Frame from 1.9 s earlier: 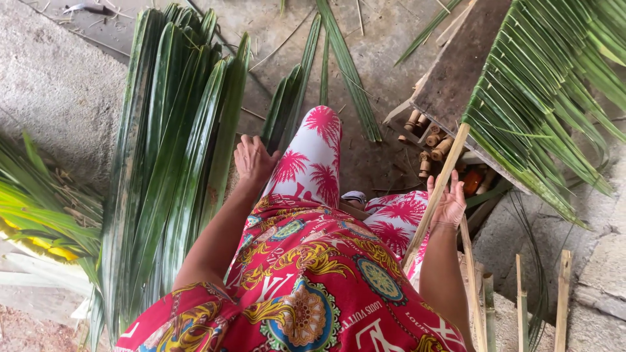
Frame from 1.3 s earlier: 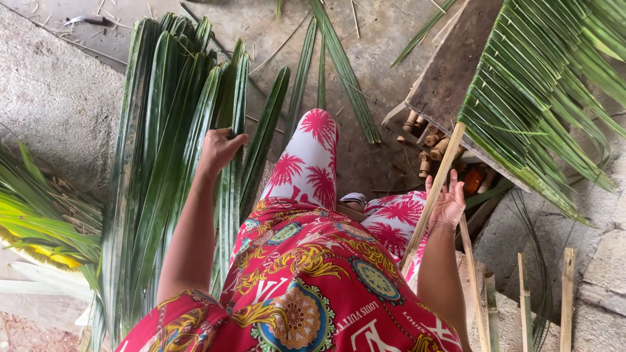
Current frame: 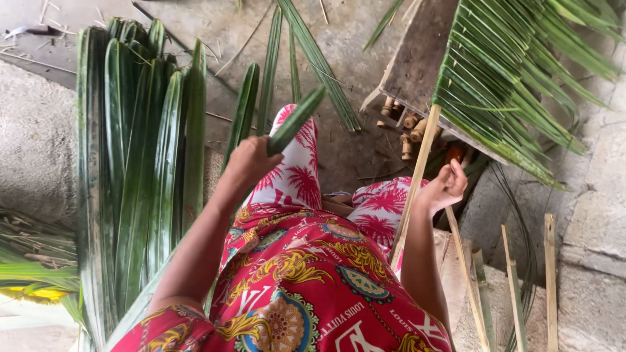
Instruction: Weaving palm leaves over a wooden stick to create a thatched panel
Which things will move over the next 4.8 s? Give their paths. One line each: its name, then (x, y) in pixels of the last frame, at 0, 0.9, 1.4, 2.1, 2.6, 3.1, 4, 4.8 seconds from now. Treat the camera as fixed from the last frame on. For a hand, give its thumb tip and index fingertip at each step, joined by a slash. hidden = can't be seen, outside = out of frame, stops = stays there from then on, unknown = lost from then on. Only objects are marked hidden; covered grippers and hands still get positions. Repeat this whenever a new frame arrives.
dark green palm leaf: (207, 217) (243, 217) (239, 219) (235, 221) stops
glossy green palm leaf: (166, 181) (166, 181) (166, 181) (172, 173) (134, 160) (149, 173) hidden hidden
left hand: (284, 161)/(271, 147) (195, 140)/(198, 140) (205, 136)/(198, 138) (188, 141)/(179, 139) (149, 121)/(134, 114) (188, 159)/(171, 159) (179, 164)/(177, 164) (178, 163)/(166, 169)
right hand: (444, 163)/(450, 158) (312, 157)/(305, 157) stops

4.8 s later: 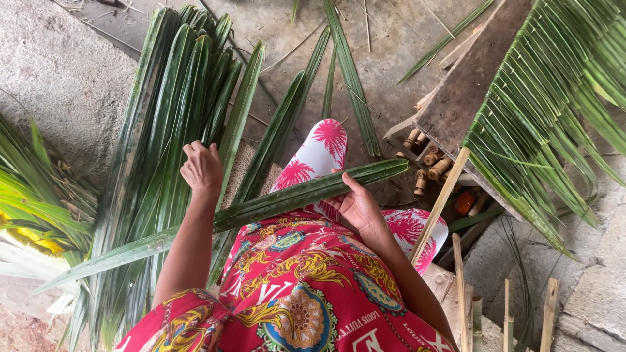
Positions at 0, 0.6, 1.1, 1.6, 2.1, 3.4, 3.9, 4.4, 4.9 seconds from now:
long green palm leaf: (203, 147) (202, 146) (196, 141) (203, 142) (235, 160) stops
bright green palm leaf: hidden hidden hidden hidden hidden (183, 121) (183, 121) (189, 132) (209, 137)
left hand: (214, 148)/(201, 150) (205, 141)/(198, 146) (194, 127)/(194, 131) (215, 126)/(214, 127) (203, 138)/(176, 128) (214, 146)/(197, 129) (178, 129)/(153, 114) (195, 134)/(195, 128) (203, 145)/(208, 132)

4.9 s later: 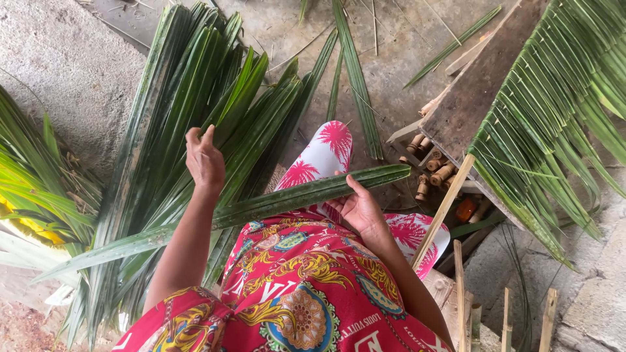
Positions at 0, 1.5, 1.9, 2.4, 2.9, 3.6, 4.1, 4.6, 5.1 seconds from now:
dark green palm leaf: (254, 208) (255, 208) (256, 206) (307, 167) (356, 172) (316, 185) (313, 185) (325, 154) (380, 131)
light green palm leaf: hidden (183, 120) (177, 109) (356, 92) (293, 165) (321, 173) (318, 173) (333, 139) (396, 128)
left hand: (207, 142)/(212, 129) (195, 132)/(177, 124) (174, 104)/(171, 103) (387, 100)/(410, 96) (367, 165)/(376, 158) (354, 173)/(366, 164) (353, 177)/(362, 170) (426, 187)/(442, 168) (450, 187)/(469, 172)
right hand: (348, 174)/(336, 171) (349, 175)/(337, 172) (352, 174)/(339, 171) (401, 167)/(391, 161) (407, 168)/(398, 167) (393, 174)/(393, 173) (394, 173)/(392, 174) (456, 184)/(453, 188) (482, 196)/(475, 200)

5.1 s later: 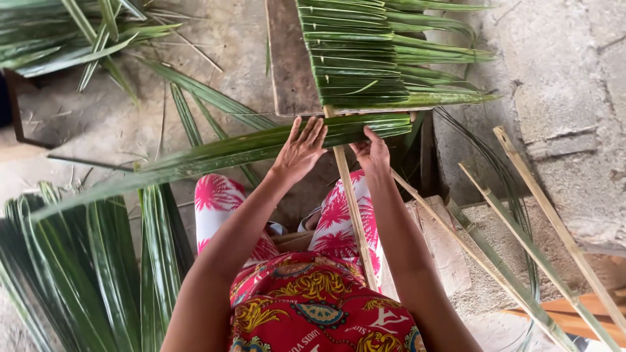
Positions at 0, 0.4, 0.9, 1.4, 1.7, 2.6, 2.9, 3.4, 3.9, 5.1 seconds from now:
dark green palm leaf: (240, 158) (258, 135) (262, 137) (259, 139) (260, 136) (288, 143) (356, 126) (370, 122) (370, 127) (368, 130)
light green palm leaf: (249, 144) (269, 125) (273, 126) (272, 127) (274, 124) (295, 134) (364, 120) (390, 123) (391, 125) (394, 130)
thatched palm panel on a wooden stick: (362, 51) (362, 51) (362, 51) (362, 51) (362, 51) (362, 51) (362, 51) (362, 51) (362, 51) (367, 25)
left hand: (327, 151)/(327, 128) (329, 135)/(332, 114) (329, 132)/(337, 113) (329, 134)/(340, 113) (329, 133)/(340, 112) (336, 117)/(324, 128) (334, 118)/(323, 125) (332, 117)/(322, 125) (334, 117)/(323, 124) (324, 122)/(339, 130)
right hand: (367, 124)/(367, 131) (365, 117)/(366, 126) (362, 116)/(358, 125) (348, 118)/(349, 124) (342, 113)/(346, 120) (341, 116)/(347, 127) (339, 119)/(345, 130) (346, 115)/(346, 135) (391, 114)/(375, 131) (380, 117)/(382, 131)

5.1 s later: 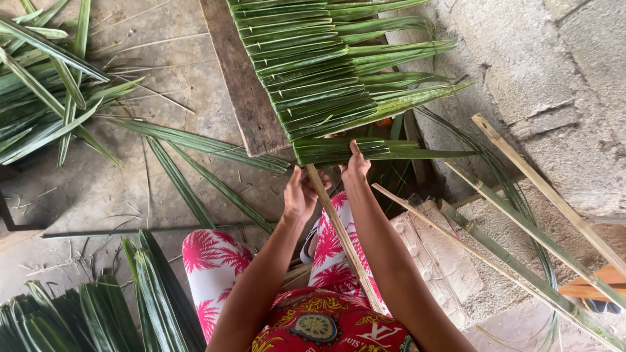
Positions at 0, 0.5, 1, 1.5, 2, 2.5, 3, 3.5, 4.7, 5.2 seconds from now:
dark green palm leaf: (344, 154) (341, 150) (338, 146) (339, 145) (340, 147) (340, 146) (339, 144) stops
light green palm leaf: (370, 149) (367, 146) (364, 140) (363, 136) (367, 140) (367, 138) (365, 134) stops
thin stitching strip: (325, 120) (325, 120) (325, 120) (325, 120) (325, 120) (325, 120) (325, 120) (325, 120) (301, 129) (306, 132)
left hand: (295, 164)/(311, 167) (296, 163)/(314, 168) (296, 162)/(315, 168) (295, 140)/(295, 149) (295, 140)/(294, 147) (296, 142)/(295, 151) (298, 142)/(296, 153) (296, 141)/(294, 152) (291, 125)/(295, 119) (300, 128)/(307, 125)
right hand: (353, 139)/(359, 151) (350, 135)/(358, 147) (350, 133)/(357, 143) (347, 132)/(350, 139) (348, 136)/(350, 143) (346, 132)/(349, 140) (346, 128)/(348, 138) (321, 139)/(325, 153) (314, 135)/(325, 148) (314, 136)/(325, 149)

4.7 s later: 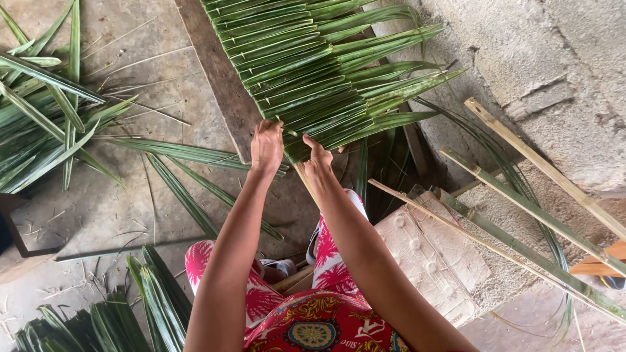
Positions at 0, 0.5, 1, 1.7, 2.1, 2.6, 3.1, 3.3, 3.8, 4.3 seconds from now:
left hand: (278, 129)/(282, 123) (288, 132)/(294, 128) (291, 138)/(297, 136) (268, 150)/(269, 140) (296, 155)/(299, 155) (279, 156)/(280, 148) (296, 148)/(299, 148) (297, 147)/(298, 150) (293, 151)/(298, 156) (297, 152)/(302, 154)
right hand: (304, 137)/(317, 148) (304, 138)/(317, 149) (304, 141)/(317, 150) (302, 132)/(315, 139) (298, 124)/(307, 131) (301, 124)/(309, 132) (302, 121)/(312, 129) (301, 120)/(313, 129) (303, 124)/(314, 132) (303, 128)/(314, 137)

